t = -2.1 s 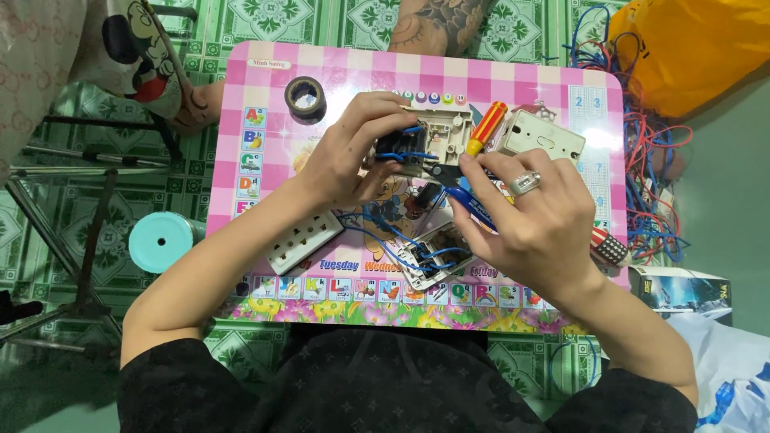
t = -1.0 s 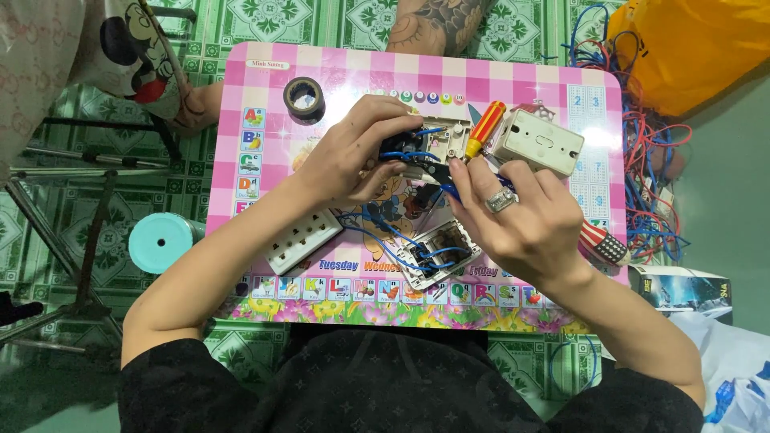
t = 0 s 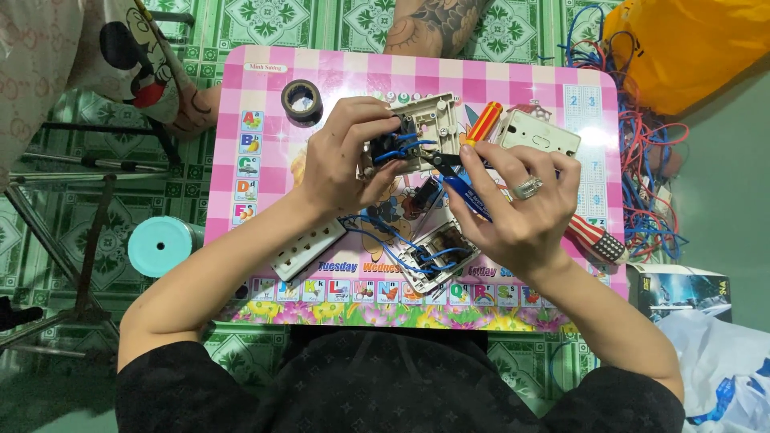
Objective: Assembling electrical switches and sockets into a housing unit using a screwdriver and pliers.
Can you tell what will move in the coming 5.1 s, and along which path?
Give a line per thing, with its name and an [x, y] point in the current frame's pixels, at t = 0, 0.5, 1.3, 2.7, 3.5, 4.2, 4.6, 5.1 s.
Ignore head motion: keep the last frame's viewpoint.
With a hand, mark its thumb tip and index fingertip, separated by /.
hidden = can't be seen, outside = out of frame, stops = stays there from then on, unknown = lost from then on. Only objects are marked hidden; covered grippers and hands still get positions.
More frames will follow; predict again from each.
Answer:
white switch plate with black module and short blue wires: [413, 136] [412, 138] [404, 158] [403, 154] [396, 158] stops
blue-handled cutting pliers: [462, 183] [457, 183] [500, 196] [468, 210] stops
left hand: [408, 158]/[395, 120] [411, 161]/[397, 122] [393, 167]/[397, 136] [400, 160]/[402, 126] [389, 151]/[398, 121] [386, 149]/[397, 134] [389, 160]/[394, 138] [386, 173]/[393, 140]
right hand: [449, 178]/[462, 149] [453, 175]/[462, 153] [490, 202]/[497, 184] [421, 165]/[422, 118] [426, 181]/[423, 173] [416, 183]/[411, 180] stops

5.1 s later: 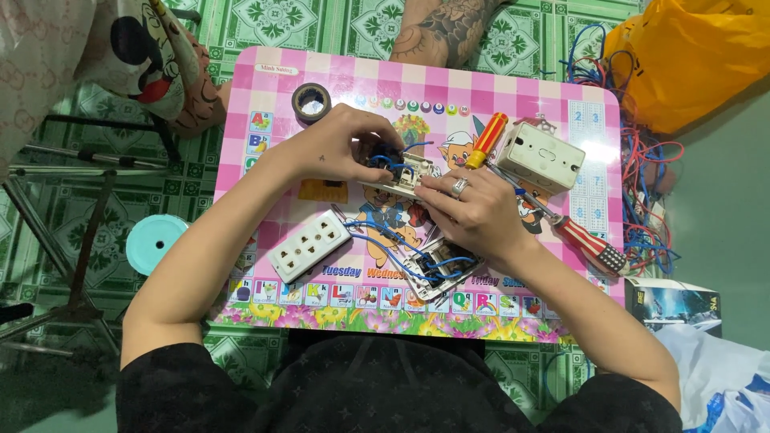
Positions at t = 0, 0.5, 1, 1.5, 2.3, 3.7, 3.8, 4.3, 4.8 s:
red and yellow screwdriver: [476, 159] [476, 159] [476, 159] [476, 159] [477, 164] [522, 99] [529, 100] [528, 105] [500, 112]
left hand: [392, 180]/[400, 149] [377, 183]/[395, 152] [383, 187]/[399, 150] [389, 188]/[399, 156] [397, 187]/[405, 153] [390, 184]/[413, 141] stops
right hand: [423, 192]/[421, 190] [421, 195]/[419, 190] [416, 199]/[421, 184] [427, 183]/[429, 180] [484, 162]/[470, 151] [518, 68]/outside [530, 62]/outside [503, 80]/[523, 12] [538, 56]/[513, 26]

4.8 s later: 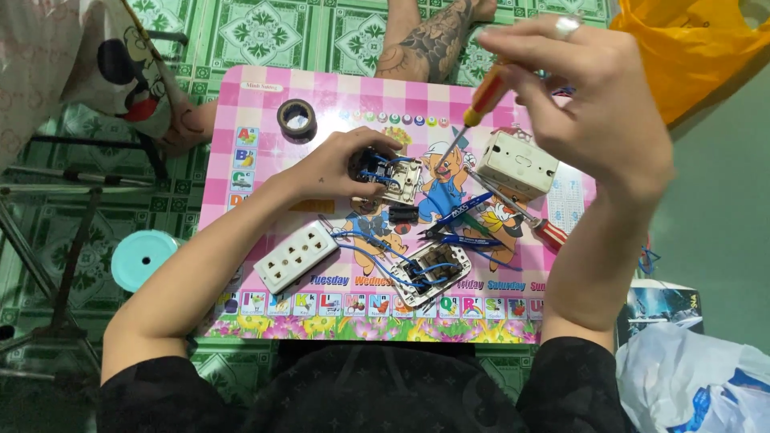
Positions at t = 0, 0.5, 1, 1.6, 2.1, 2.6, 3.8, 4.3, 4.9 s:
red and yellow screwdriver: [473, 117] [478, 123] [479, 120] [478, 121] [479, 121] [472, 109] [435, 103] [434, 107] [430, 113]
right hand: [510, 67]/[485, 40] [521, 97]/[506, 47] [513, 78]/[498, 46] [505, 89]/[493, 48] [490, 98]/[477, 61] [511, 73]/[487, 16] [472, 73]/[452, 13] [447, 79]/[453, 26] [459, 77]/[443, 52]

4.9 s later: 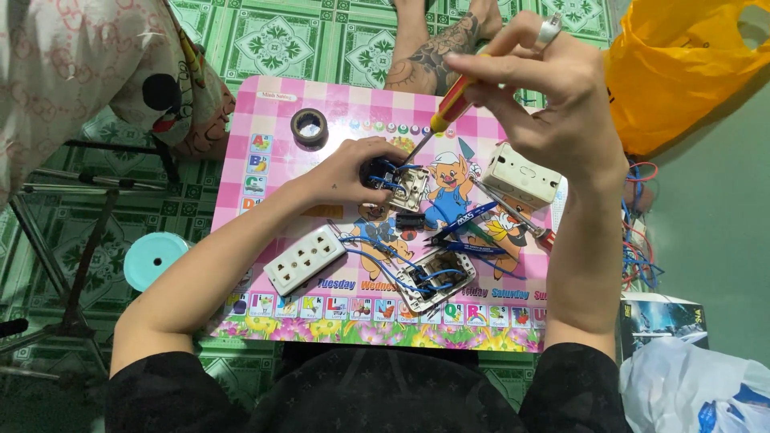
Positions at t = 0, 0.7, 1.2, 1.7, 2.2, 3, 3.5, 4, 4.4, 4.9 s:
red and yellow screwdriver: [439, 123] [432, 125] [436, 125] [436, 114] [431, 118] [431, 125] [409, 132] [421, 128] [417, 131] [423, 122]
left hand: [383, 196]/[405, 159] [384, 195]/[405, 159] [382, 195]/[402, 161] [383, 193]/[403, 159] [379, 192]/[400, 157] [379, 193]/[404, 133] [382, 195]/[407, 135] [380, 193]/[406, 138] stops
right hand: [467, 89]/[452, 65] [455, 92]/[441, 65] [449, 92]/[457, 62] [472, 81]/[453, 42] [477, 77]/[461, 46] [471, 98]/[467, 56] [440, 94]/[420, 64] [462, 92]/[449, 54] [444, 98]/[439, 65] [470, 76]/[454, 43]

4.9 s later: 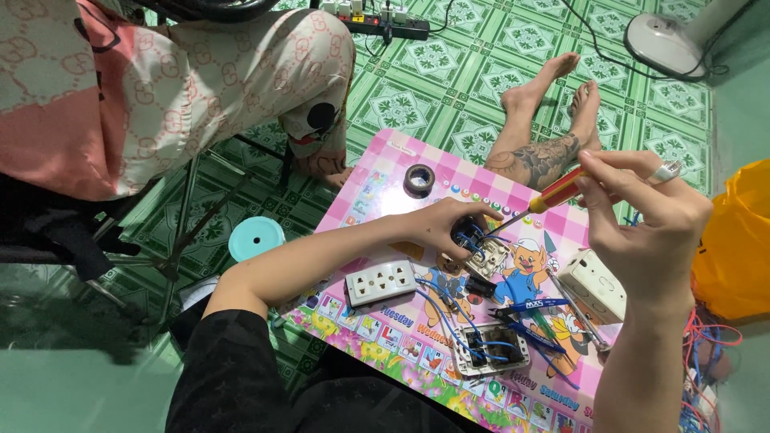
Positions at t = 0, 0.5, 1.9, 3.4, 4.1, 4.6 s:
red and yellow screwdriver: [538, 204] [535, 206] [533, 201] [554, 190] [548, 191] [533, 192]
left hand: [463, 254]/[501, 220] [464, 255]/[501, 220] [461, 251]/[500, 210] [460, 257]/[495, 223] [461, 240]/[467, 240] [461, 243]/[463, 238]
right hand: [588, 181]/[586, 154] [584, 184]/[578, 158] [576, 184]/[575, 156] [568, 176]/[574, 141] [570, 177]/[570, 141] [560, 180]/[559, 143]

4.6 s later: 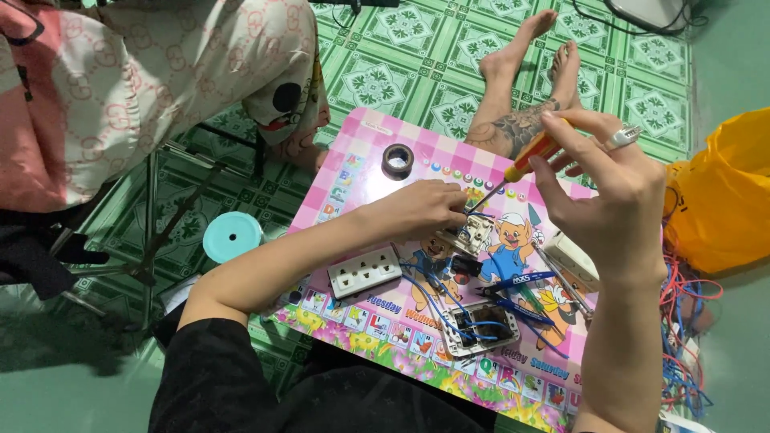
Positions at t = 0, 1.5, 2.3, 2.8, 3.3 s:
white switch plate with black module and short blue wires: [467, 231] [465, 228] [464, 231] [458, 225] [454, 221]
red and yellow screwdriver: [514, 174] [514, 248] [539, 262] [555, 271] [555, 271]
right hand: [544, 157]/[541, 117] [539, 256]/[549, 248] [473, 235]/[470, 226] [473, 232]/[471, 227] [470, 222]/[462, 218]

